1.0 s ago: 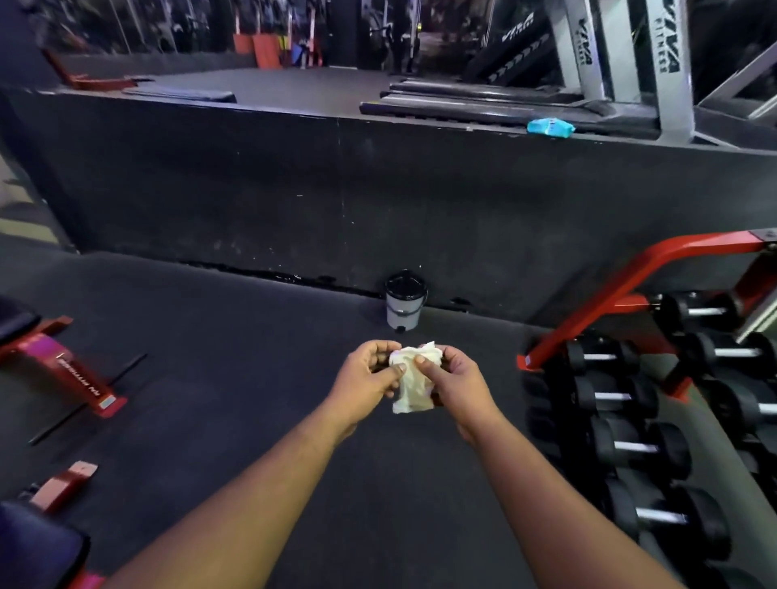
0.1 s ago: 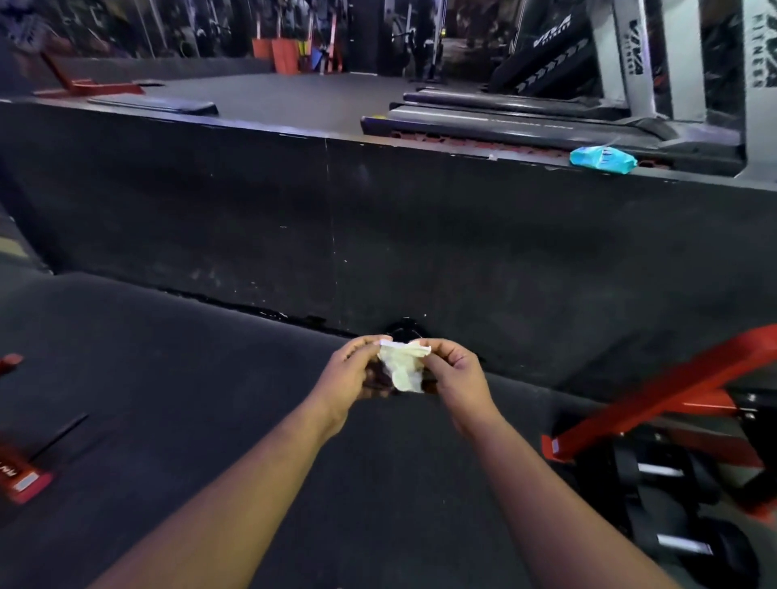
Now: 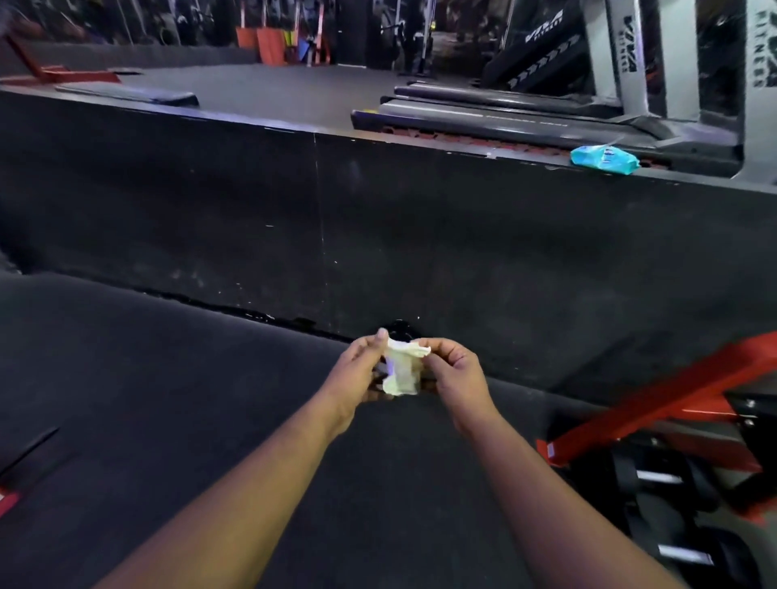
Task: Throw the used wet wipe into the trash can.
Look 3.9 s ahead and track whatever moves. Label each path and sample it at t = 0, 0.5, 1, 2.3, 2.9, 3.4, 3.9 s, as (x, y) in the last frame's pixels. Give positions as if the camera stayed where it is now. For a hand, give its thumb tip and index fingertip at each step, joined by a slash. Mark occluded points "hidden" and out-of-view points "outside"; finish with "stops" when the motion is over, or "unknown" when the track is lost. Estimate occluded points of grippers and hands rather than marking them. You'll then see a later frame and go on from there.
crumpled white wet wipe: (404, 366) (416, 299) (401, 255) (389, 291) (390, 302) (391, 307) (396, 302)
left hand: (386, 336)/(394, 347) (410, 297)/(411, 284) (396, 247)/(397, 256) (384, 295)/(385, 296) (388, 303)/(387, 311) (386, 314)/(387, 313) (387, 297)/(384, 297)
right hand: (422, 359)/(411, 351) (428, 289)/(426, 294) (407, 260)/(409, 258) (397, 290)/(397, 292) (397, 301)/(398, 302) (396, 308)/(396, 306) (405, 301)/(407, 302)

